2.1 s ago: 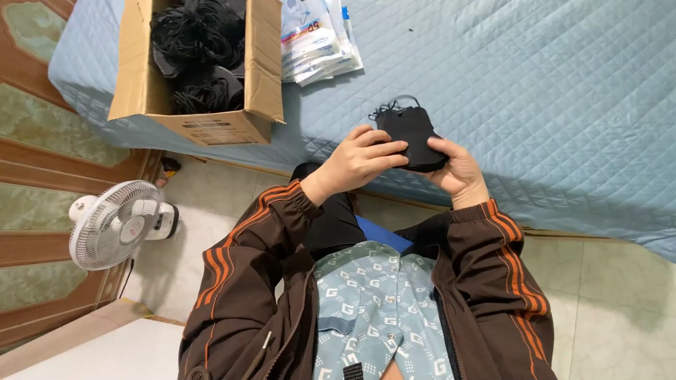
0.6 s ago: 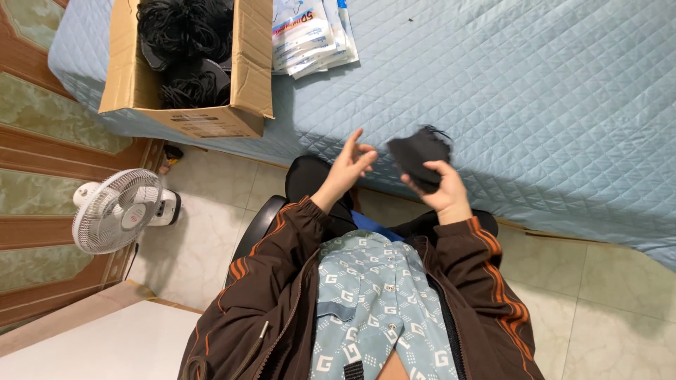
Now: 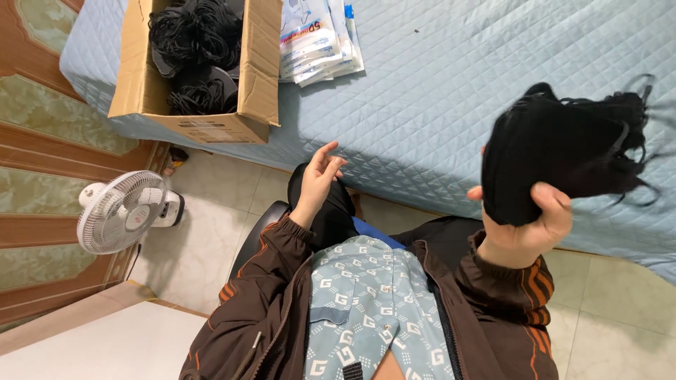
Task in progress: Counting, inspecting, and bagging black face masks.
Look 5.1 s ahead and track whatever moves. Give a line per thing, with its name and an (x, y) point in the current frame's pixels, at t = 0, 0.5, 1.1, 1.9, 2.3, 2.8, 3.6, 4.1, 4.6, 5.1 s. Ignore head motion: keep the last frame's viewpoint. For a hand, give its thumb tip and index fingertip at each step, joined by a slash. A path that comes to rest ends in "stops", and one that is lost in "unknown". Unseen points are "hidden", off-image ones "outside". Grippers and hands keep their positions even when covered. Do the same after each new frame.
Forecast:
stack of black face masks: (555, 151) (445, 149) (442, 158) (478, 152) (483, 154) (482, 156) (488, 160) (475, 160) (471, 157) (457, 167)
black face mask: hidden hidden (470, 101) (384, 103) (409, 14) (382, 70) (403, 117) (399, 123) stops
left hand: (338, 159)/(337, 143) (401, 141)/(392, 99) (392, 128)/(394, 122) (356, 98)/(356, 99) (302, 79)/(292, 70) (346, 80)/(343, 77) (380, 118)/(377, 112) (379, 126)/(366, 105) (406, 147)/(403, 120) (395, 126)/(394, 105)
right hand: (536, 192)/(533, 198) (444, 168)/(447, 133) (452, 171)/(450, 141) (485, 163)/(481, 145) (489, 167)/(487, 148) (489, 167)/(485, 151) (497, 168)/(489, 159) (483, 171)/(478, 156) (494, 168)/(474, 154) (476, 179)/(459, 164)

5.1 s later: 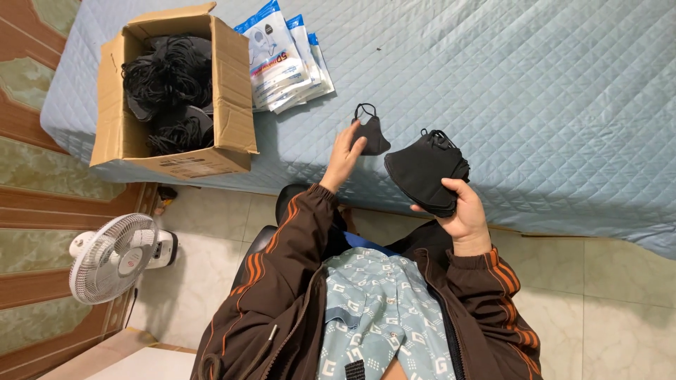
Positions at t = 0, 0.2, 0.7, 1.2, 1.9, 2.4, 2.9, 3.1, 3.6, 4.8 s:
stack of black face masks: (427, 172) (413, 175) (399, 178) (403, 179) (418, 169) (434, 164) (435, 162) (440, 162) (437, 165) (409, 176)
black face mask: hidden hidden hidden (386, 180) (363, 143) (360, 110) (352, 110) (355, 102) (366, 136) (363, 137)
left hand: (365, 140)/(361, 121) (358, 152)/(368, 140) (367, 173)/(367, 158) (365, 174)/(357, 170) (336, 142)/(338, 139) (331, 113)/(333, 107) (323, 115)/(325, 111) (325, 107)/(327, 103) (347, 136)/(348, 135) (349, 152)/(352, 150)
right hand: (446, 181)/(429, 169) (431, 182)/(414, 175) (406, 184)/(396, 177) (404, 184)/(397, 176) (420, 178)/(416, 167) (441, 174)/(437, 164) (443, 173)/(439, 163) (448, 172)/(444, 160) (445, 174)/(440, 163) (415, 182)/(411, 173)

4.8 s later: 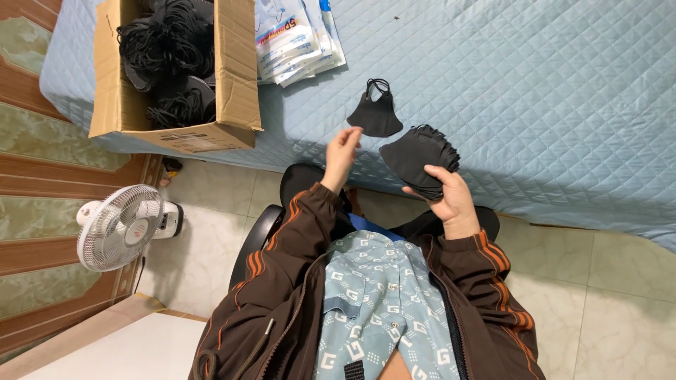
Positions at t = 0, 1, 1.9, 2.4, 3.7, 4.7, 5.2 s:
stack of black face masks: (419, 160) (408, 162) (405, 164) (405, 164) (443, 157) (429, 158) (427, 150)
black face mask: hidden hidden hidden (390, 159) (379, 109) (376, 120) (376, 120)
left hand: (357, 132)/(360, 130) (334, 125)/(293, 100) (375, 160)/(369, 148) (367, 151)/(368, 149) (358, 110)/(357, 109) (390, 134)/(383, 104) (393, 141)/(387, 111)
right hand: (425, 167)/(422, 158) (414, 170)/(410, 160) (408, 166)/(404, 164) (409, 164)/(405, 164) (449, 163)/(446, 158) (435, 165)/(430, 162) (432, 157)/(427, 152)

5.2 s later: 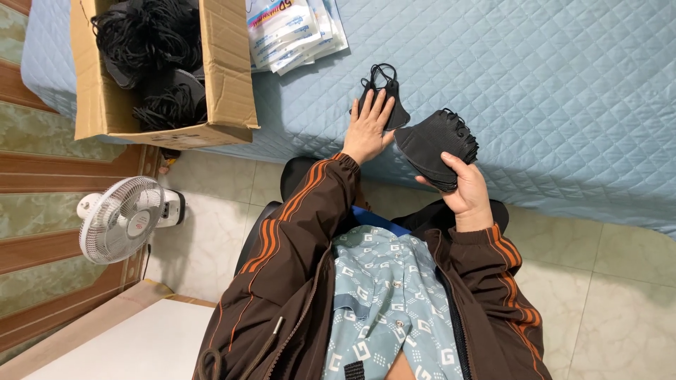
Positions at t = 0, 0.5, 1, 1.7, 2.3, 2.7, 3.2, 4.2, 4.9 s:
stack of black face masks: (436, 146) (434, 141) (437, 153) (413, 163) (441, 159) (454, 162) (455, 161) (444, 158) (429, 143)
black face mask: hidden hidden hidden (402, 166) (384, 104) (382, 87) (383, 97) (379, 116) (379, 116)
left hand: (399, 130)/(393, 98) (395, 128)/(395, 97) (388, 115)/(399, 105) (376, 146)/(378, 147) (347, 88)/(353, 80) (353, 93)/(354, 86) (356, 100)/(356, 93) (400, 101)/(383, 64) (408, 118)/(400, 84)
right hand: (442, 153)/(437, 147) (440, 150)/(435, 137) (442, 166)/(440, 149) (419, 164)/(413, 161) (451, 164)/(441, 155) (462, 166)/(456, 157) (463, 165)/(457, 156) (454, 162)/(444, 153) (437, 144)/(429, 135)

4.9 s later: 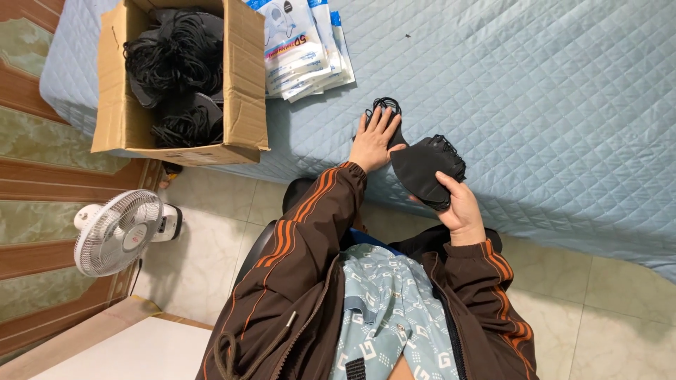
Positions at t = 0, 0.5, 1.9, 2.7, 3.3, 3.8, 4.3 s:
stack of black face masks: (427, 170) (422, 180) (554, 165) (394, 202) (434, 190) (449, 191) (446, 191)
black face mask: hidden hidden hidden hidden (373, 167) (388, 140) (384, 145)
left hand: (406, 146)/(400, 115) (391, 135)/(389, 115) (339, 189)/(339, 170) (365, 197)/(364, 192) (342, 133)/(342, 127) (367, 123)/(367, 111) (366, 134)/(361, 120)
right hand: (434, 172)/(427, 163) (433, 184)/(431, 171) (525, 197)/(530, 196) (406, 213)/(403, 205) (448, 204)/(447, 196) (463, 207)/(461, 195) (461, 207)/(459, 195)

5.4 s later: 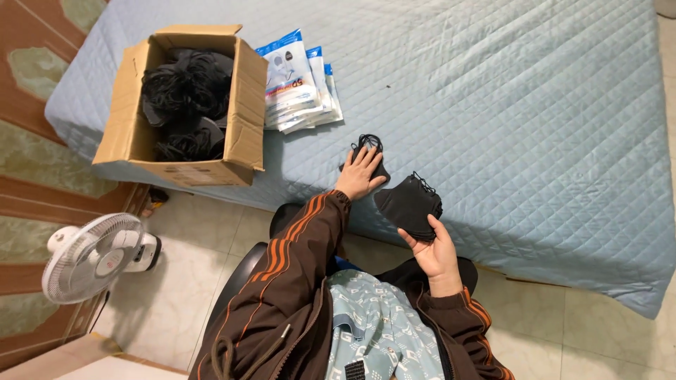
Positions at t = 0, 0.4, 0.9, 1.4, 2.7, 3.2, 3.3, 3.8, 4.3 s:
stack of black face masks: (409, 206) (407, 215) (381, 220) (400, 221) (420, 215) (415, 215) (415, 215) (408, 211) (405, 215)
black face mask: hidden hidden hidden (364, 196) (369, 156) (366, 169) stops
left hand: (387, 179)/(383, 154) (369, 178)/(377, 173) (355, 217)/(352, 204) (342, 186)/(344, 182) (347, 156)/(347, 153) (348, 167)/(340, 160) (350, 167)/(342, 154) (379, 183)/(373, 160) (374, 169)/(369, 150)
right hand: (430, 214)/(418, 211) (422, 229)/(419, 217) (394, 235)/(395, 226) (408, 229)/(410, 223) (431, 228)/(433, 219) (426, 227)/(428, 218) (426, 227)/(428, 217) (419, 220)/(421, 211) (422, 224)/(418, 217)

